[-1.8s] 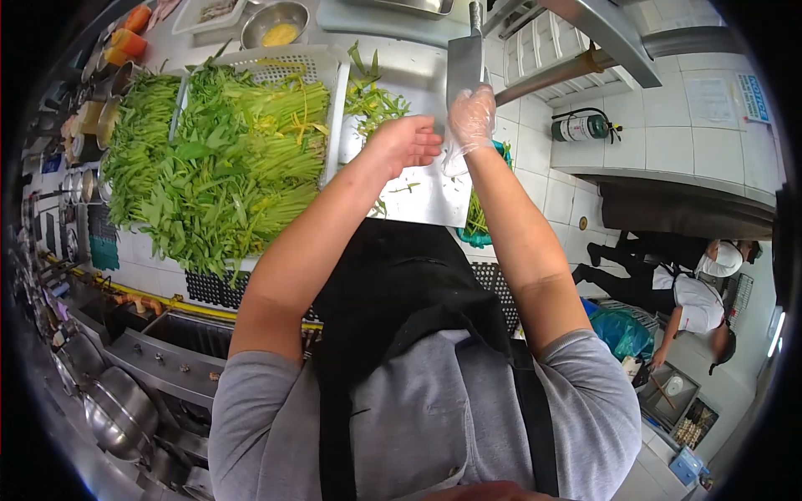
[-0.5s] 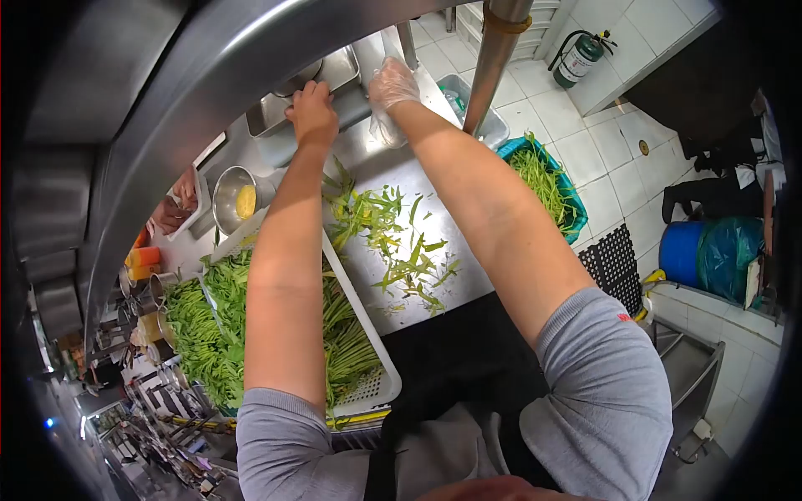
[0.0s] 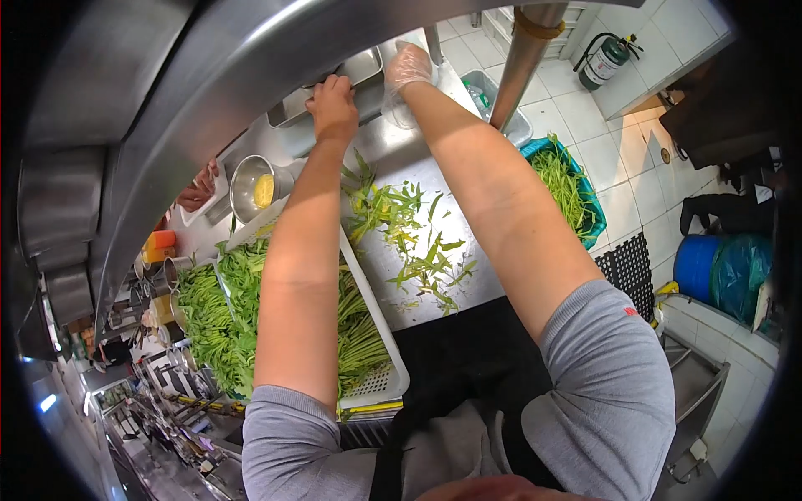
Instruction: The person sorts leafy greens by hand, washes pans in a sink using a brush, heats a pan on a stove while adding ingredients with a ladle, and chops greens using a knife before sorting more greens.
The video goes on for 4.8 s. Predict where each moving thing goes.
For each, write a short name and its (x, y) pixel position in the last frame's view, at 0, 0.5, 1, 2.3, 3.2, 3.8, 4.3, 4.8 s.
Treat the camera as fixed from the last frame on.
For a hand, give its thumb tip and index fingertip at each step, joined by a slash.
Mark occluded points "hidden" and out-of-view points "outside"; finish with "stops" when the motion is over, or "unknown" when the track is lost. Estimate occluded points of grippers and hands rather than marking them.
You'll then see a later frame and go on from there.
large bunch of water spinach: (297, 259) (297, 259) (297, 259) (273, 291) (265, 304) (303, 275) (408, 178) (425, 209)
left hand: (349, 91)/(349, 87) (434, 247)/(418, 249) (353, 411)/(346, 406) (354, 349)/(327, 330) (342, 300)/(306, 281) (341, 307)/(310, 290) (355, 339)/(353, 339) (354, 301)/(334, 285)
right hand: (391, 62)/(394, 58) (366, 110)/(380, 83) (318, 337)/(303, 317) (294, 333)/(293, 315) (265, 350)/(263, 330) (332, 373)/(313, 303) (464, 270)/(468, 258) (451, 283)/(454, 272)

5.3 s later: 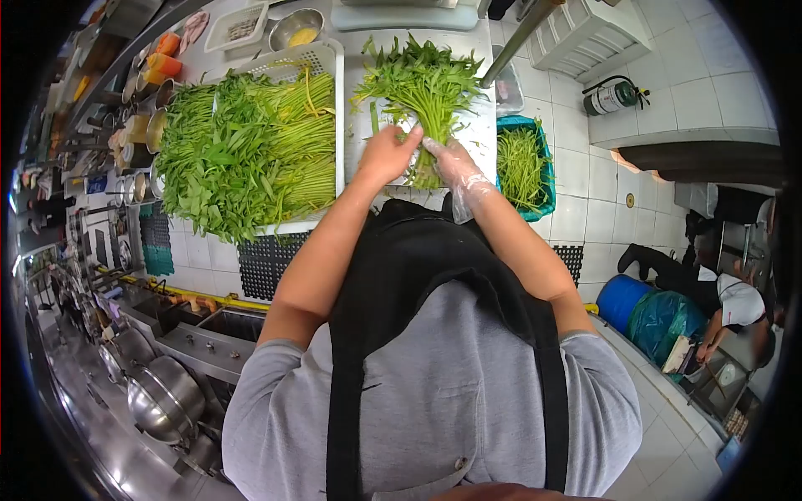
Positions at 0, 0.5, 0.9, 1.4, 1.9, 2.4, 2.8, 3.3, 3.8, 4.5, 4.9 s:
large bunch of water spinach: (426, 95) (420, 110) (415, 107) (448, 98) (449, 98) (447, 98) (438, 122) stops
small handful of water spinach stalks: hidden hidden hidden (373, 67) (407, 102) (373, 59) (416, 93) (438, 109) (425, 91) (403, 75) (399, 66)
left hand: (412, 132)/(393, 123) (421, 140)/(421, 141) (417, 150)/(417, 144) (381, 103)/(377, 108) (411, 139)/(416, 142) (374, 107)/(367, 110) (378, 135)/(369, 137) (387, 133)/(374, 132) (371, 126)/(367, 121) (352, 123)/(350, 128) (355, 113)/(357, 115)
right hand: (424, 144)/(427, 141) (441, 138)/(446, 141) (433, 140)/(440, 140) (445, 139)/(457, 139) (423, 133)/(423, 139) (427, 129)/(428, 134) (465, 148)/(474, 135) (515, 68)/(511, 48) (472, 124)/(468, 111) (595, 72)/(583, 65) (605, 71)/(589, 62)

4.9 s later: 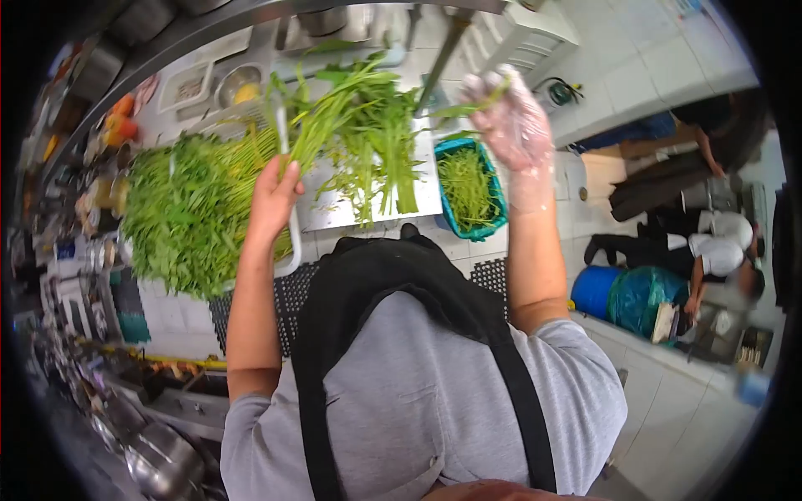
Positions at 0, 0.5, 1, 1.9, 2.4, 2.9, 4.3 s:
left hand: (298, 162)/(300, 163) (300, 168)/(297, 166) (295, 176)/(297, 174) (309, 173)/(306, 169) (303, 169)/(301, 167) (317, 170)/(315, 163) (314, 163)/(313, 160)
right hand: (514, 78)/(498, 74) (442, 80)/(437, 68) (457, 66)/(452, 53) (428, 73)/(428, 67) (409, 149)/(388, 132) (386, 136)/(372, 127) (404, 116)/(403, 111)

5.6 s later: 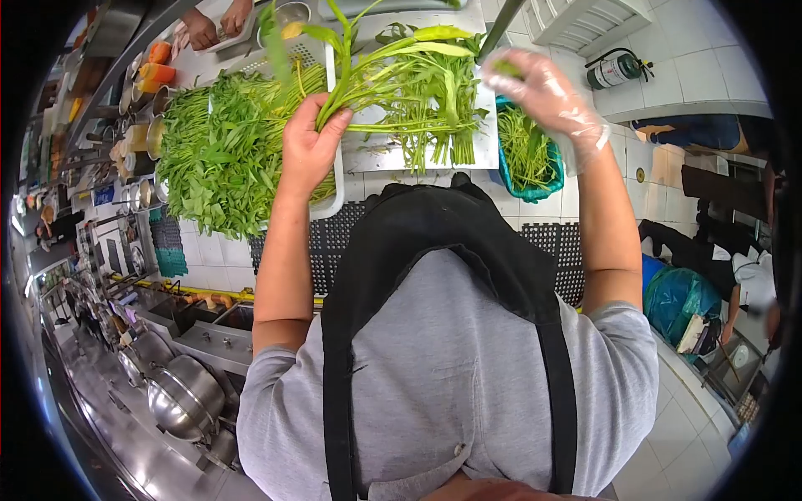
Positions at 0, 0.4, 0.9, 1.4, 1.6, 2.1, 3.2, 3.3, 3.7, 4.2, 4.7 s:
small handful of water spinach stalks: (370, 69) (389, 67) (357, 59) (379, 57) (395, 62) (467, 63) (403, 96) (398, 91) (379, 12) (441, 70) (448, 77)
left hand: (349, 113)/(344, 102) (373, 105)/(369, 99) (346, 104)/(342, 97) (362, 98)/(354, 91) (377, 99)/(370, 91) (452, 104)/(448, 96) (396, 128)/(381, 123) (390, 120)/(376, 116) (349, 66)/(334, 75) (387, 102)/(378, 99) (396, 97)/(388, 97)
right hand: (492, 73)/(489, 66) (450, 137)/(442, 121) (536, 51)/(526, 51) (460, 132)/(454, 115) (454, 146)/(452, 135) (559, 120)/(551, 125) (439, 129)/(433, 119) (439, 129)/(432, 118) (442, 129)/(439, 117) (539, 83)/(540, 72) (497, 96)/(476, 73)

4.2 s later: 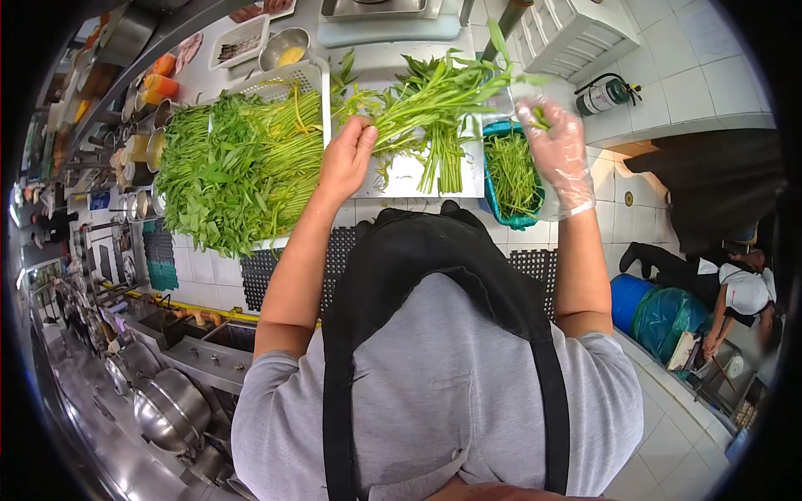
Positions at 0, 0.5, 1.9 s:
small handful of water spinach stalks: (429, 103) (433, 110) (380, 91)
right hand: (519, 116)/(520, 105) (479, 129)/(460, 106) (454, 129)/(432, 110)

